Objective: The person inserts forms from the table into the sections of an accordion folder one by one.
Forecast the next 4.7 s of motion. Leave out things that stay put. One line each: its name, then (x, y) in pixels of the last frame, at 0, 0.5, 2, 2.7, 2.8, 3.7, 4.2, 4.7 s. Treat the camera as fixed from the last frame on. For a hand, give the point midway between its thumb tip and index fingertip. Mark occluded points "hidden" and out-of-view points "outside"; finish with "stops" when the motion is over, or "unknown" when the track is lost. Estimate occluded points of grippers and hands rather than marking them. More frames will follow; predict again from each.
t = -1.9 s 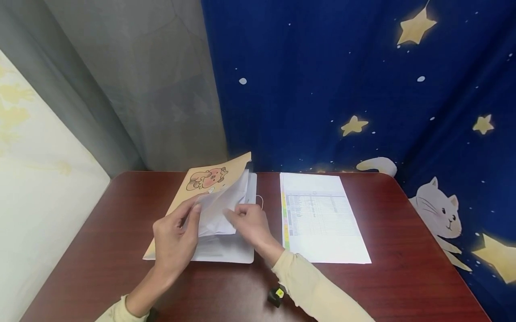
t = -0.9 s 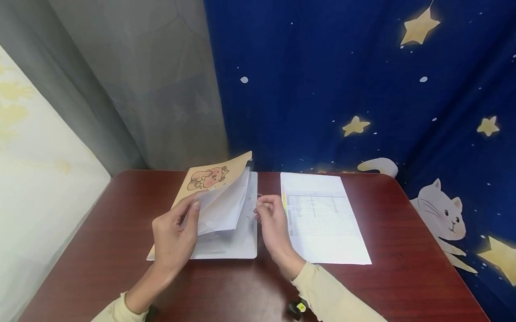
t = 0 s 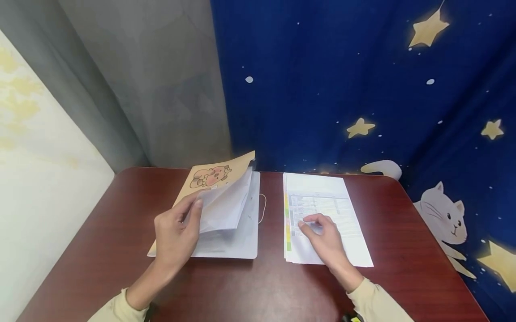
white form with gray-blue table: (327, 216) (327, 216) (327, 219) (330, 221) (330, 220) (335, 213) (336, 218) (337, 220)
right hand: (298, 223) (325, 239) (357, 250) (362, 247) (363, 246) (362, 243) (364, 249) (366, 250)

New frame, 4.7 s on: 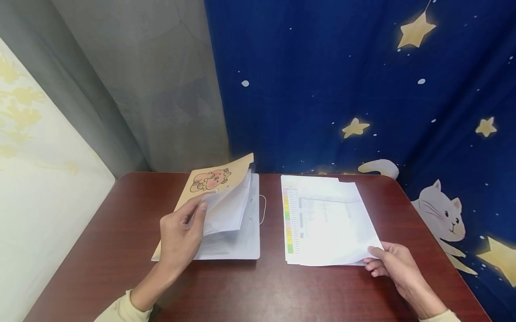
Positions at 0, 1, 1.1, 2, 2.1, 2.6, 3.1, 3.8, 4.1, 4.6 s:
white form with gray-blue table: (335, 219) (321, 208) (317, 206) (286, 201) (284, 200) (274, 196) (262, 193) (248, 196) (248, 196) (239, 199)
right hand: (365, 249) (354, 240) (351, 240) (321, 231) (316, 230) (301, 225) (288, 222) (274, 215) (274, 216) (259, 218)

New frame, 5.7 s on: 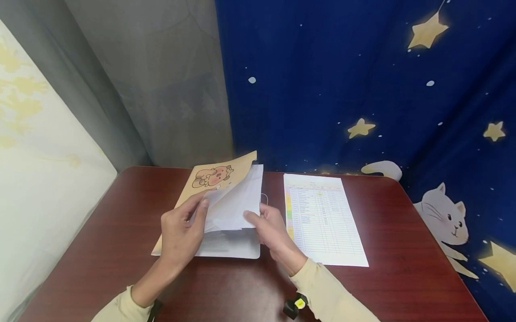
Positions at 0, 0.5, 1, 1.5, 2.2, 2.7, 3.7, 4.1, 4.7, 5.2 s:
right hand: (239, 213) (235, 213) (232, 211) (232, 218) (229, 217) (225, 217) (253, 198) (268, 200) (313, 217) (340, 231)

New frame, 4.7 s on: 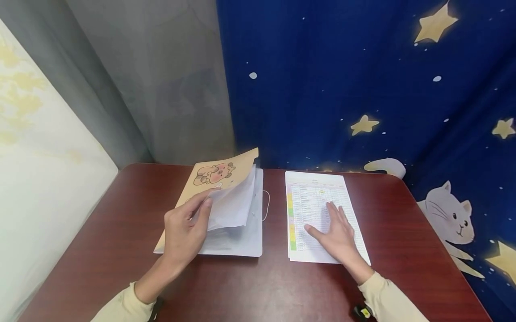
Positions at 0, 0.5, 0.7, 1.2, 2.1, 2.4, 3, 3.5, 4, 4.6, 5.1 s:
printed form with yellow and green margin: (325, 216) (325, 216) (325, 216) (325, 216) (326, 217) (325, 217) (325, 217) (326, 216) (328, 212) (329, 208) (323, 202)
right hand: (314, 216) (342, 229) (348, 233) (354, 245) (354, 245) (356, 245) (358, 244) (358, 244) (361, 243) (360, 241) (356, 236)

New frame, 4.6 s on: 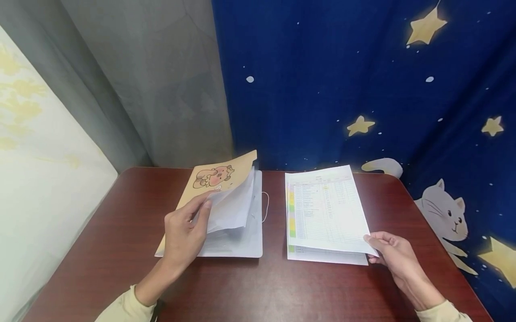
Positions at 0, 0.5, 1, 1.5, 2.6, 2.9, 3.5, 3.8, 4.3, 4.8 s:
printed form with yellow and green margin: (328, 208) (323, 203) (310, 200) (294, 199) (285, 198) (277, 196) (260, 197) (254, 197) (243, 199) (236, 200)
right hand: (360, 240) (355, 236) (346, 229) (330, 226) (321, 224) (311, 224) (292, 222) (285, 220) (271, 218) (259, 216)

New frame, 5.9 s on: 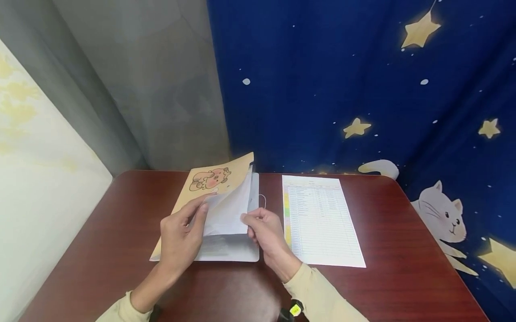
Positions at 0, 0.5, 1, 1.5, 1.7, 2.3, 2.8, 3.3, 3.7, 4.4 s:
right hand: (238, 220) (230, 221) (238, 212) (251, 205) (256, 204) (293, 203) (329, 213) (352, 232) (356, 243) (352, 252)

